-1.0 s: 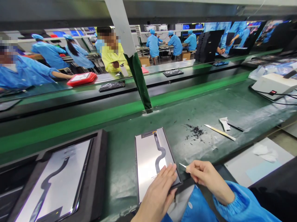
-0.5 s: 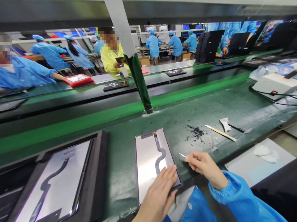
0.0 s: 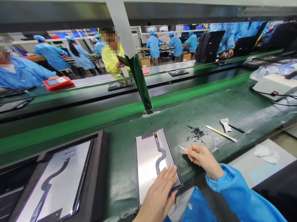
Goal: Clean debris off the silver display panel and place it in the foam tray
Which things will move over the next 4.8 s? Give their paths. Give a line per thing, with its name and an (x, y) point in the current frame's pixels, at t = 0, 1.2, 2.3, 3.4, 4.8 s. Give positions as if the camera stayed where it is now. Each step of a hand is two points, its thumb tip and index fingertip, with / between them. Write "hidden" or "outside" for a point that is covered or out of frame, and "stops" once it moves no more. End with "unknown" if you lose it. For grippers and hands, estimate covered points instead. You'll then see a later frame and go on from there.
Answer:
silver display panel with ribbon cable: (156, 164) (158, 165) (158, 165) (166, 156) (160, 162)
metal tweezers: (186, 150) (204, 151) (186, 198) (197, 176) hidden
left hand: (173, 188)/(179, 175) (195, 139)/(192, 144) (126, 183)/(124, 190) (124, 176)/(130, 162) (123, 176)/(130, 180)
right hand: (184, 150)/(188, 156) (203, 151)/(202, 153) (179, 202)/(174, 203) (184, 177)/(188, 184) unknown

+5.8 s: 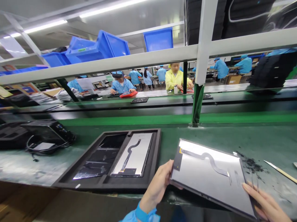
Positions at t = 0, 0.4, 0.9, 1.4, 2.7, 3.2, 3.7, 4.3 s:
silver display panel with ribbon cable: (211, 175) (194, 178) (196, 179) stops
metal tweezers: (255, 184) (255, 185) outside outside outside outside outside outside
left hand: (174, 161)/(183, 167) (186, 197)/(185, 186) (207, 214)/outside outside/(219, 221) outside/(216, 219) stops
right hand: (244, 185)/(240, 186) (251, 188)/(248, 185) outside outside outside outside outside outside

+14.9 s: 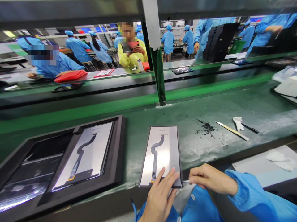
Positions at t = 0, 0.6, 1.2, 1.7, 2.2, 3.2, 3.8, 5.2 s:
silver display panel with ribbon cable: (162, 155) (162, 155) (162, 156) (162, 156) (163, 152) (166, 139) stops
metal tweezers: (188, 181) (188, 181) (188, 181) (188, 180) (201, 160) (201, 112) (205, 115) hidden
pointed bamboo scraper stick: (233, 131) (233, 131) (233, 131) (233, 131) (233, 131) (218, 123) (220, 123) (199, 107)
left hand: (173, 186)/(178, 175) (173, 186)/(178, 175) (173, 186)/(178, 175) (173, 186)/(178, 175) (182, 175)/(184, 164) (211, 112)/(202, 113) (211, 116)/(208, 117) unknown
right hand: (189, 180)/(196, 187) (187, 181)/(196, 184) (187, 184)/(195, 186) (186, 180)/(194, 184) (203, 163)/(198, 162) (221, 124)/(218, 125) (220, 123)/(215, 126) (191, 107)/(190, 107)

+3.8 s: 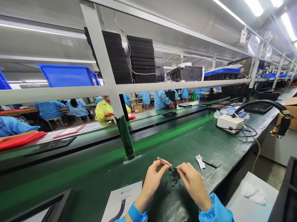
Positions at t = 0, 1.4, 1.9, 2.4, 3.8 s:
metal tweezers: (165, 164) hidden hidden hidden (152, 169)
pointed bamboo scraper stick: (179, 170) (168, 153) (169, 170) (175, 169) (179, 176)
pile of black debris: (175, 177) (175, 177) (175, 177) (171, 181) (181, 188)
right hand: (179, 169)/(177, 174) (161, 154)/(161, 155) (167, 169)/(167, 175) (175, 166)/(175, 170) (179, 173)/(178, 178)

